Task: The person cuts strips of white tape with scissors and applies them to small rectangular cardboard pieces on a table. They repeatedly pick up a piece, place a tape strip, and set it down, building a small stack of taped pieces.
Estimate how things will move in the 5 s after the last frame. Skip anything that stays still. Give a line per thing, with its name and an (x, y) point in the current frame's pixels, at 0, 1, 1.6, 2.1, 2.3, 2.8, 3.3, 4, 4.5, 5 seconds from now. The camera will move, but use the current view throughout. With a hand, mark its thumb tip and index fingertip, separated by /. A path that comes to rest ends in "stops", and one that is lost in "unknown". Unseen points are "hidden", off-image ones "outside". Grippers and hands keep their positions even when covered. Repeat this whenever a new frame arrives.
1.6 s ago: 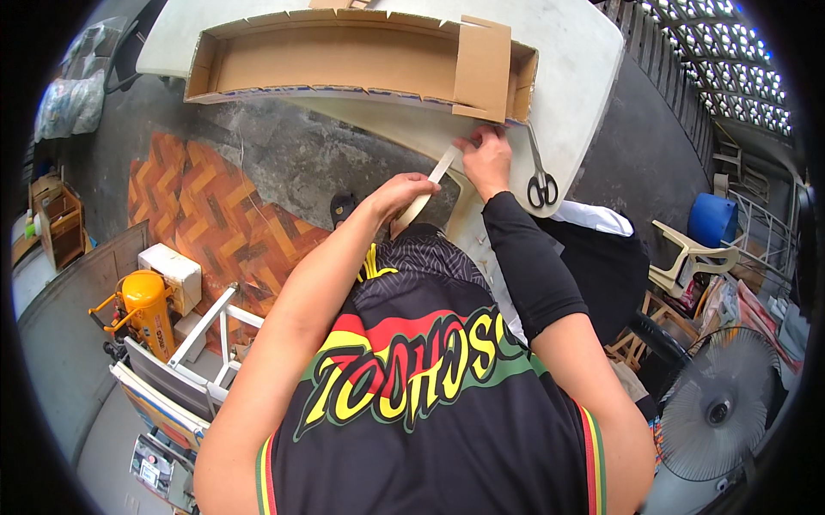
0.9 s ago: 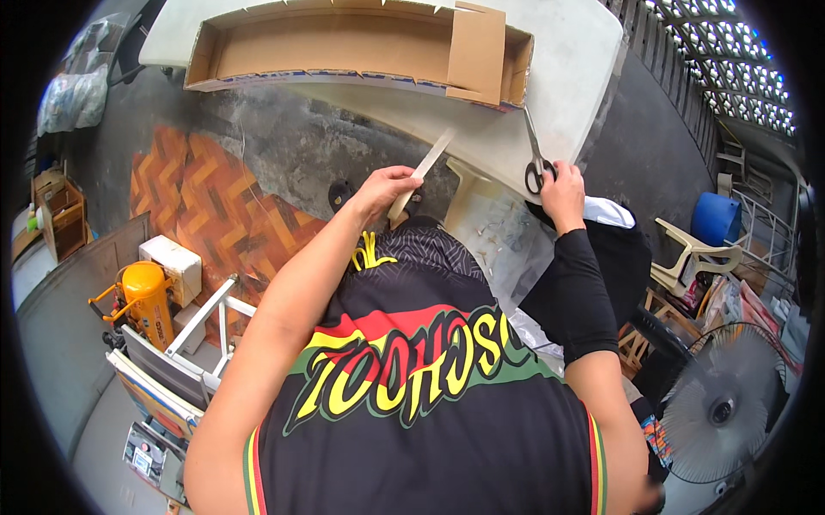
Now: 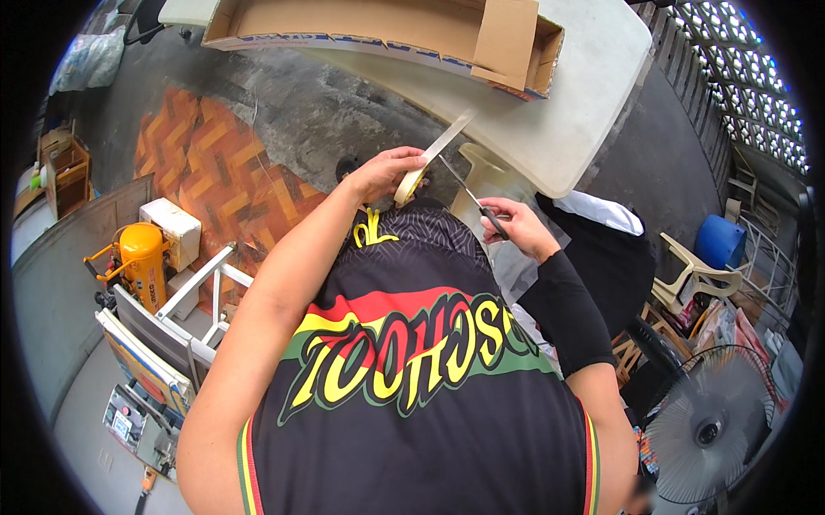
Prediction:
black-handled scissors: (477, 202) (454, 130) (476, 179) (471, 205) (466, 201) (463, 198) (431, 164) (454, 155) (487, 106) (506, 106)
roll of white masking tape: (409, 187) (411, 185) (408, 188) (411, 191) (409, 190) (407, 193) (418, 199) (441, 182) (469, 164) (464, 165)
left hand: (424, 158)/(428, 157) (424, 163)/(431, 166) (425, 168)/(428, 167) (420, 167)/(428, 167) (420, 165)/(428, 166) (418, 170)/(423, 171) (425, 200)/(430, 192) (448, 187)/(436, 196) (473, 172)/(472, 176) (468, 170)/(468, 176)
right hand: (482, 221)/(478, 205) (472, 151)/(458, 122) (481, 205)/(479, 179) (474, 220)/(467, 203) (469, 215)/(462, 199) (468, 220)/(464, 202) (436, 190)/(439, 167) (479, 177)/(475, 154) (504, 127)/(498, 107) (503, 117)/(511, 97)

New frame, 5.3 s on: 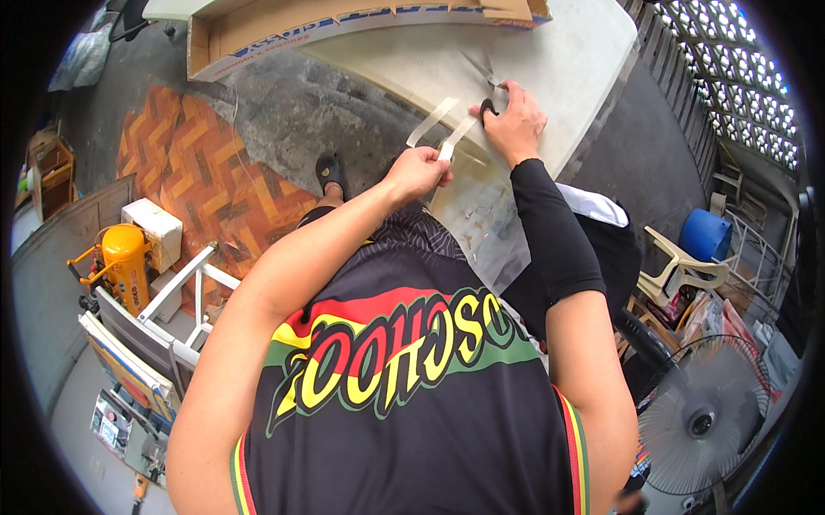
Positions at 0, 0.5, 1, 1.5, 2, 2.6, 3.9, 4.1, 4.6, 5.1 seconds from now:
black-handled scissors: (492, 85) (495, 86) (492, 183) (473, 204) (470, 200) (469, 198) (389, 141) (381, 150) (431, 64) (406, 66)
roll of white masking tape: (442, 157) (420, 179) (412, 188) (412, 193) (410, 193) (397, 204) (377, 183) (375, 180) (389, 126) (385, 127)
long open cardboard box: (348, 10) (321, 9) stops
left hand: (448, 162)/(447, 168) (433, 173)/(420, 189) (423, 184)/(414, 184) (428, 185)/(426, 167) (427, 183)/(423, 164) (421, 188)/(421, 168) (383, 201)/(374, 188) (380, 189)/(372, 186) (409, 122)/(390, 138) (403, 121)/(388, 140)
right hand: (479, 106)/(504, 85) (481, 107)/(507, 84) (481, 196)/(493, 174) (469, 220)/(472, 205) (468, 217)/(471, 202) (467, 220)/(470, 203) (398, 170)/(391, 143) (396, 176)/(384, 152) (442, 81)/(432, 65) (430, 85)/(424, 65)

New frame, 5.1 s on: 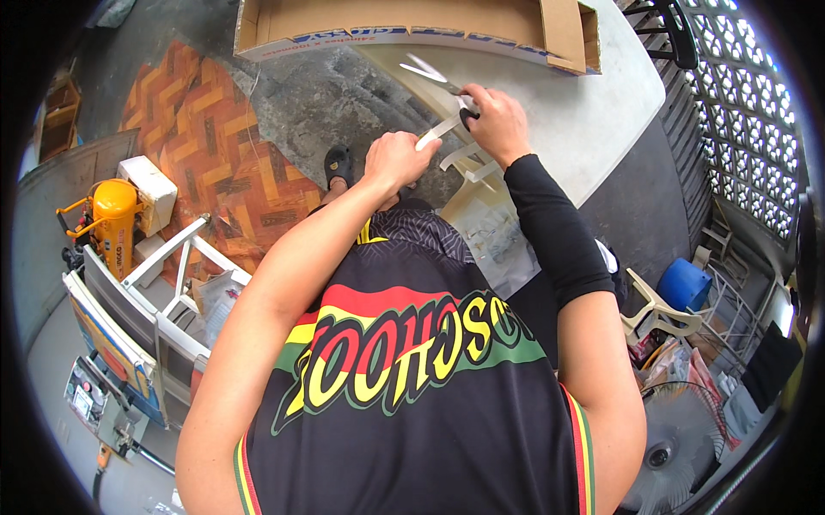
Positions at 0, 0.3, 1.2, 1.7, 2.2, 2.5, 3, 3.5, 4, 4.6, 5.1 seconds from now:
black-handled scissors: (452, 89) (490, 83) (484, 88) (494, 83) (510, 83) (501, 82) (501, 80) (466, 203) (454, 192) (430, 210) (414, 146)
roll of white masking tape: (420, 144) (422, 143) (434, 137) (432, 137) (431, 139) (423, 143) (394, 168) (397, 175) (397, 173) (361, 186) (392, 179)
left hand: (440, 144)/(419, 156) (438, 146)/(417, 159) (446, 129)/(429, 156) (443, 131)/(426, 154) (442, 134)/(424, 154) (430, 149)/(415, 163) (404, 162)/(394, 163) (416, 153)/(414, 159) (416, 152)/(413, 158) (370, 177)/(373, 177) (396, 185)/(402, 171)
right hand: (471, 113)/(470, 92) (477, 106)/(500, 80) (464, 113)/(492, 88) (472, 107)/(502, 85) (483, 99)/(516, 84) (472, 100)/(513, 83) (475, 101)/(515, 84) (459, 221)/(468, 209) (446, 209)/(454, 196) (427, 240)/(440, 214) (413, 172)/(421, 149)

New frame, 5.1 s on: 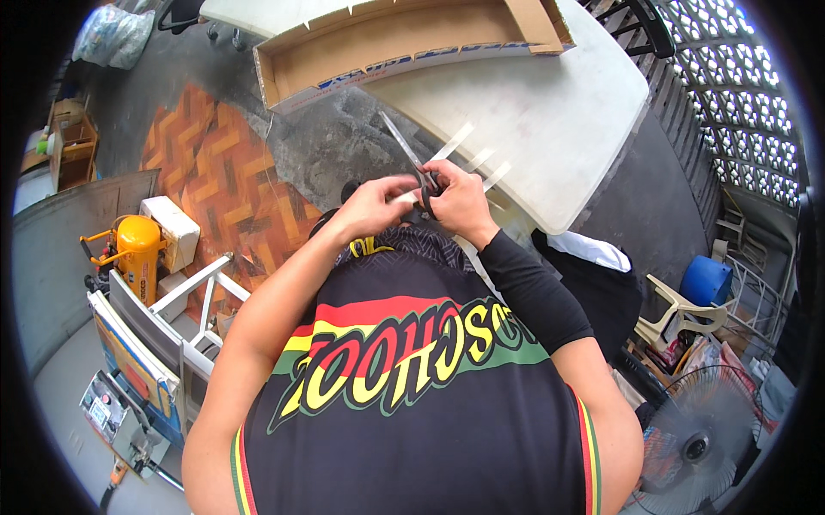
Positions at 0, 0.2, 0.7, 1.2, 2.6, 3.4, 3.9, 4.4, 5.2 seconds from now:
black-handled scissors: (418, 167) (412, 159) (376, 156) (460, 94) (473, 149) (428, 191) (425, 189) (419, 196) (371, 158)
roll of white masking tape: (402, 201) (394, 187) (354, 166) (386, 152) (391, 163) (388, 167) (388, 166) (355, 181) (367, 177)
left hand: (406, 206)/(410, 193) (387, 212)/(387, 195) (359, 198)/(350, 192) (395, 149)/(382, 159) (396, 158)/(390, 167) (394, 158)/(386, 171) (393, 157)/(385, 170) (360, 180)/(356, 182) (372, 194)/(371, 190)
right hand: (419, 191)/(425, 170) (409, 185)/(416, 162) (383, 182)/(380, 158) (449, 115)/(462, 98) (455, 171)/(472, 151) (417, 205)/(426, 205) (415, 207)/(426, 205) (413, 224)/(429, 204) (381, 178)/(379, 151)

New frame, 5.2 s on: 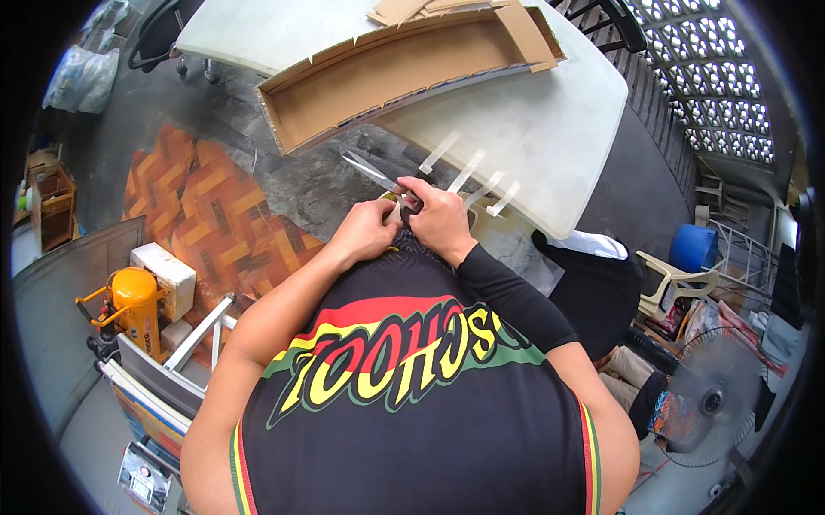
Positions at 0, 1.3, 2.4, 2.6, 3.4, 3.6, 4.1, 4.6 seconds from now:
black-handled scissors: (393, 187) (399, 174) (412, 103) (413, 108) (434, 91) (434, 91) (480, 134) (415, 200)
roll of white masking tape: (391, 206) (393, 193) (384, 157) (382, 159) (376, 164) (369, 173) (364, 178) (363, 179)
left hand: (398, 221)/(394, 217) (392, 202)/(383, 203) (392, 161)/(385, 168) (391, 158)/(384, 163) (382, 162)/(373, 176) (376, 167)/(363, 180) (374, 173)/(372, 175) (373, 171)/(369, 182)
right hand: (406, 205)/(401, 179) (413, 200)/(410, 180) (429, 119)/(420, 106) (428, 121)/(420, 108) (423, 117)/(447, 88) (423, 116)/(448, 89) (468, 165)/(485, 142) (409, 220)/(419, 210)

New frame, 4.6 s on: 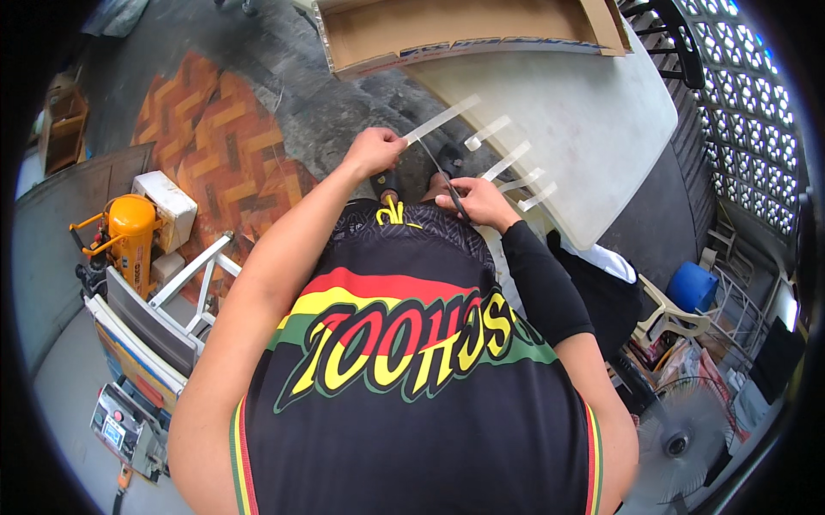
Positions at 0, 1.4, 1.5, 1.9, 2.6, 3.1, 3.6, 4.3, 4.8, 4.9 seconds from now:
black-handled scissors: (446, 182) (428, 150) (432, 151) (451, 159) (592, 204) (564, 185) (581, 176) (539, 286) (526, 268) (527, 267)
roll of white masking tape: (394, 147) (408, 178) (409, 179) (423, 188) (503, 247) (510, 233) (507, 227) (489, 236) stops
left hand: (407, 141)/(400, 152) (408, 194)/(411, 177) (407, 195)/(411, 178) (414, 206)/(412, 194) (513, 248)/(500, 257) (512, 242)/(500, 247) (508, 237)/(496, 240) (500, 239)/(494, 228) (503, 238)/(491, 241) (502, 238)/(491, 241)
right hand: (436, 201)/(446, 192) (417, 180)/(432, 155) (421, 177)/(435, 155) (446, 187)/(452, 167) (576, 218)/(584, 206) (559, 201)/(567, 186) (557, 190)/(587, 181) (532, 298)/(536, 284) (519, 286)/(525, 272) (519, 286)/(526, 273)

